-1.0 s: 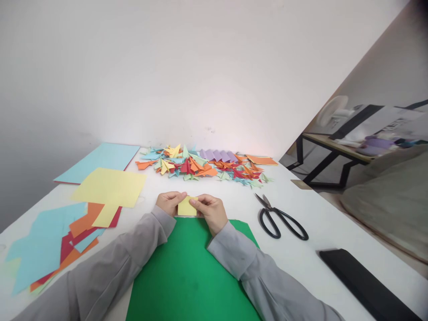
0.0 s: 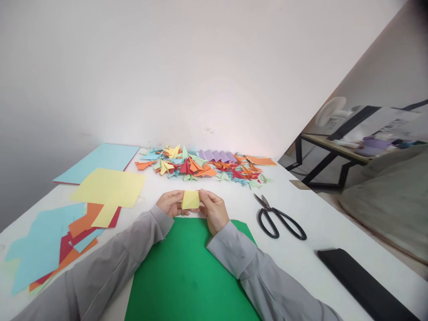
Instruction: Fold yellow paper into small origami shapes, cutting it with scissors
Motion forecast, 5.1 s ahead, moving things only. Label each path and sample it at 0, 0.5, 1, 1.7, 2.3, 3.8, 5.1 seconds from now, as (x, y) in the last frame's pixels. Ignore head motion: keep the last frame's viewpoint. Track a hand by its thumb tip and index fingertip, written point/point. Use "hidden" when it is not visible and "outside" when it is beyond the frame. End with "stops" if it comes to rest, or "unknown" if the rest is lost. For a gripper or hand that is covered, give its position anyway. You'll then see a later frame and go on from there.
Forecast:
left hand: (187, 194)/(192, 193) (185, 193)/(185, 189) (185, 196)/(182, 184) (184, 193)/(184, 188) (190, 203)/(189, 190) (181, 198)/(180, 191) (183, 198)/(179, 193)
right hand: (201, 191)/(194, 193) (200, 192)/(195, 187) (197, 195)/(196, 191) (195, 199)/(192, 191) (195, 199)/(192, 196) (192, 203)/(188, 198) (185, 201)/(188, 198)

